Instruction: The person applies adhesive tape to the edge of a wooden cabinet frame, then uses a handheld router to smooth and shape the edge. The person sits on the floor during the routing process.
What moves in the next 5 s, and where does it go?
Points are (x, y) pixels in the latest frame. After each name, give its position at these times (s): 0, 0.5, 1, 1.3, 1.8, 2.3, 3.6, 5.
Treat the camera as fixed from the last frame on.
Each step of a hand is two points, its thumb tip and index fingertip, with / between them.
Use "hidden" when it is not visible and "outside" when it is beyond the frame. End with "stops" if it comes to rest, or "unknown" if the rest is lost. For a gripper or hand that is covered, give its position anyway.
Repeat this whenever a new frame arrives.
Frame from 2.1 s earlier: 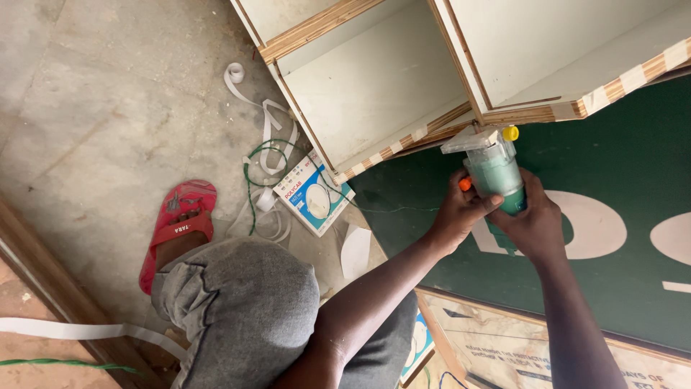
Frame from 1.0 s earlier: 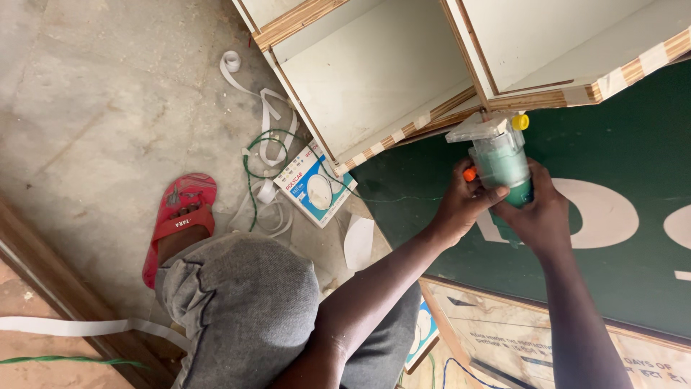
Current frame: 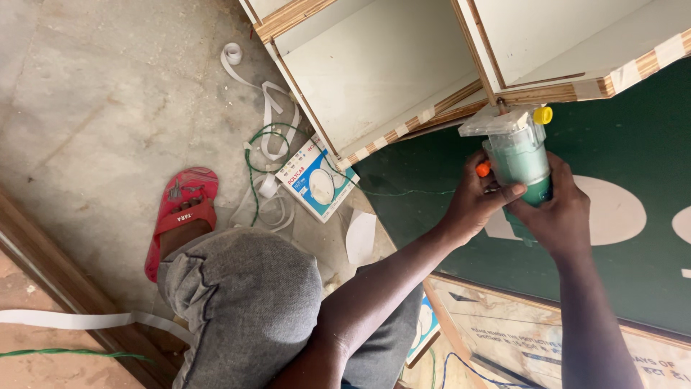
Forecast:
green handheld trim router: (518, 158) (511, 158) (513, 157) (517, 158) (519, 157) (522, 155) (532, 158) (540, 156)
left hand: (519, 189)/(503, 152) (512, 187)/(496, 153) (513, 186)/(495, 150) (514, 187)/(499, 150) (516, 187)/(500, 151) (519, 187)/(503, 148) (528, 189)/(508, 146) (534, 190)/(514, 146)
right hand: (506, 197)/(542, 154) (500, 194)/(535, 155) (500, 195)/(536, 155) (503, 195)/(538, 156) (504, 196)/(540, 157) (505, 195)/(542, 155) (516, 195)/(555, 154) (521, 196)/(565, 152)

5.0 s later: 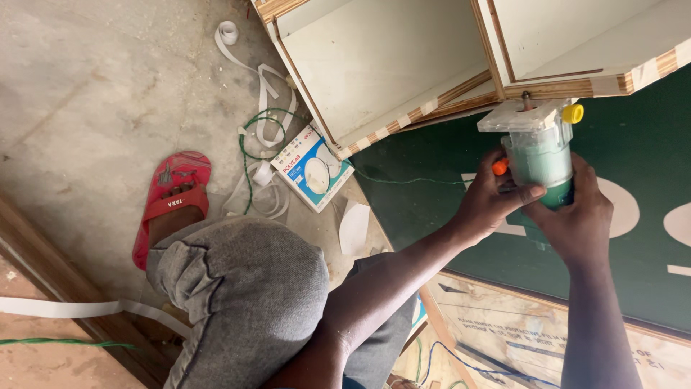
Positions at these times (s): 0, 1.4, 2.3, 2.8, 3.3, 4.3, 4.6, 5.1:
green handheld trim router: (541, 158) (573, 152) (537, 145) (563, 141) (562, 140) (569, 129) (570, 130) (560, 129)
left hand: (536, 192)/(514, 147) (576, 197)/(549, 147) (549, 174)/(516, 144) (576, 171)/(533, 134) (569, 179)/(542, 135) (582, 168)/(558, 130) (582, 167)/(554, 126) (570, 166)/(548, 125)
right hand: (522, 198)/(566, 153) (502, 190)/(537, 147) (543, 198)/(580, 133) (562, 186)/(605, 134) (553, 185)/(594, 138) (563, 178)/(604, 120) (563, 178)/(602, 120) (554, 177)/(595, 121)

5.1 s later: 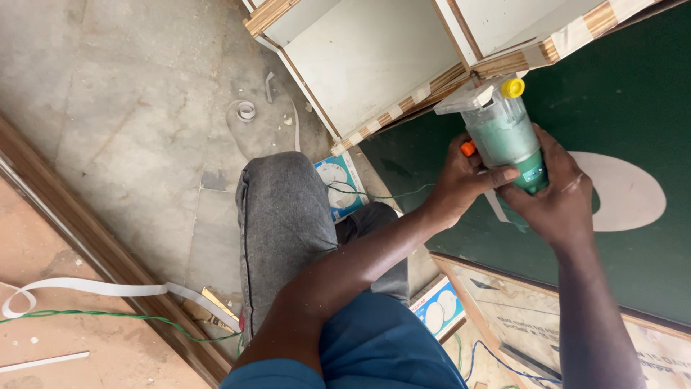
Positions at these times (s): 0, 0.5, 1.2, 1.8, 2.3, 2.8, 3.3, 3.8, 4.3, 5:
green handheld trim router: (502, 135) (506, 139) (500, 146) (506, 144) (513, 147) (515, 149) (513, 150) (518, 150) (519, 150) (532, 153)
left hand: (510, 174)/(497, 132) (512, 176)/(494, 133) (507, 180)/(490, 140) (511, 181)/(495, 140) (515, 185)/(499, 139) (516, 187)/(501, 140) (516, 188)/(497, 142) (519, 189)/(500, 141) (520, 189)/(501, 141) (537, 196)/(506, 144)
right hand: (499, 185)/(535, 126) (501, 187)/(534, 128) (495, 190)/(529, 138) (497, 188)/(533, 137) (500, 189)/(538, 139) (501, 191)/(540, 141) (499, 192)/(539, 143) (504, 193)/(546, 143) (506, 194)/(546, 144) (515, 196)/(559, 143)

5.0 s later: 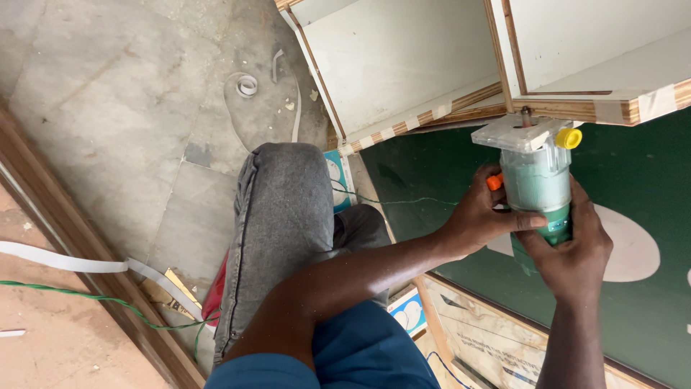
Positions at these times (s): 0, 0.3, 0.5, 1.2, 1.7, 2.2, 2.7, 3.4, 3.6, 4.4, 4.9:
green handheld trim router: (537, 180) (522, 179) (521, 180) (516, 178) (502, 236) (504, 239) (493, 229) (494, 217) (499, 195) (498, 187) (496, 189)
left hand: (539, 223)/(510, 168) (523, 215)/(503, 169) (521, 218)/(503, 169) (516, 216)/(502, 171) (454, 152)/(451, 115) (475, 88)/(484, 62) (472, 73)/(491, 64) (434, 106)/(435, 106) (446, 213)/(449, 191) (494, 223)/(483, 191) (492, 225)/(480, 198)
right hand: (517, 220)/(565, 175) (506, 218)/(551, 175) (504, 219)/(550, 177) (501, 219)/(542, 177) (477, 272)/(515, 237) (480, 274)/(516, 239) (472, 265)/(510, 227) (473, 255)/(513, 216) (479, 238)/(521, 196) (487, 227)/(526, 187) (484, 230)/(527, 193)

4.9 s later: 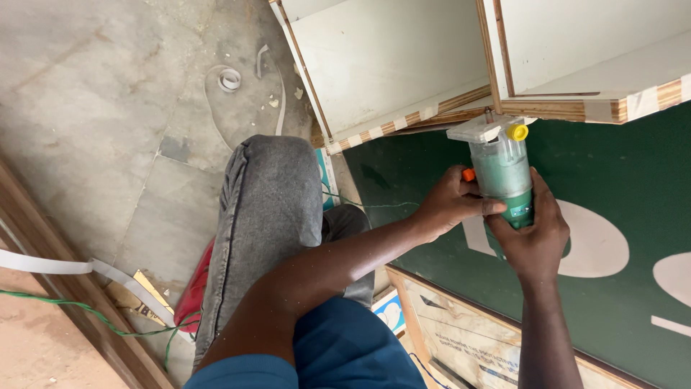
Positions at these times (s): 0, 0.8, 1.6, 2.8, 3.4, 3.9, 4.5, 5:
green handheld trim router: (501, 169) (510, 171) (508, 169) (534, 180) (533, 172) (549, 162) (557, 160) (556, 163)
left hand: (498, 205)/(483, 179) (504, 208)/(488, 177) (502, 207)/(488, 176) (525, 222)/(507, 184) (526, 213)/(508, 177) (543, 206)/(521, 166) (553, 212)/(524, 163) (551, 211)/(523, 165)
right hand: (491, 210)/(533, 171) (495, 209)/(540, 169) (495, 208)/(540, 171) (513, 217)/(565, 184) (516, 210)/(571, 178) (526, 201)/(587, 166) (531, 201)/(598, 163) (529, 202)/(595, 166)

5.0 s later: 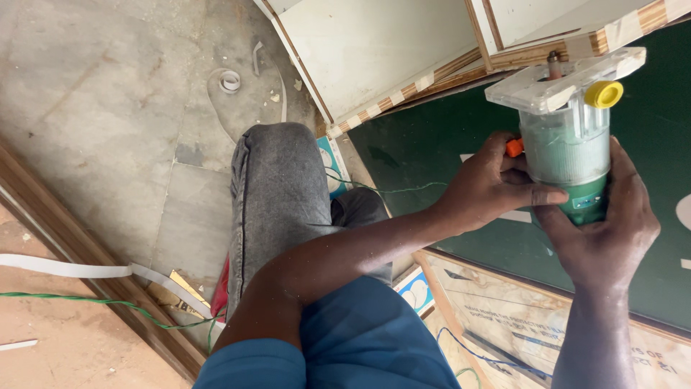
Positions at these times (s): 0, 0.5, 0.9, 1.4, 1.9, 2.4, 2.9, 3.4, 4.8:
green handheld trim router: (566, 146) (553, 143) (532, 135) (558, 145) (555, 144) (555, 137) (552, 133) (526, 120) (535, 116)
left hand: (561, 199)/(532, 149) (543, 191)/(527, 144) (525, 180)/(513, 141) (548, 197)/(528, 145) (544, 194)/(531, 144) (546, 188)/(531, 140) (543, 182)/(531, 135) (518, 164)/(510, 127) (525, 164)/(517, 124)
right hand: (537, 189)/(609, 147) (527, 187)/(595, 143) (516, 178)/(575, 141) (535, 186)/(605, 149) (534, 188)/(601, 144) (537, 180)/(604, 140) (536, 176)/(603, 137) (513, 162)/(572, 126) (521, 161)/(583, 122)

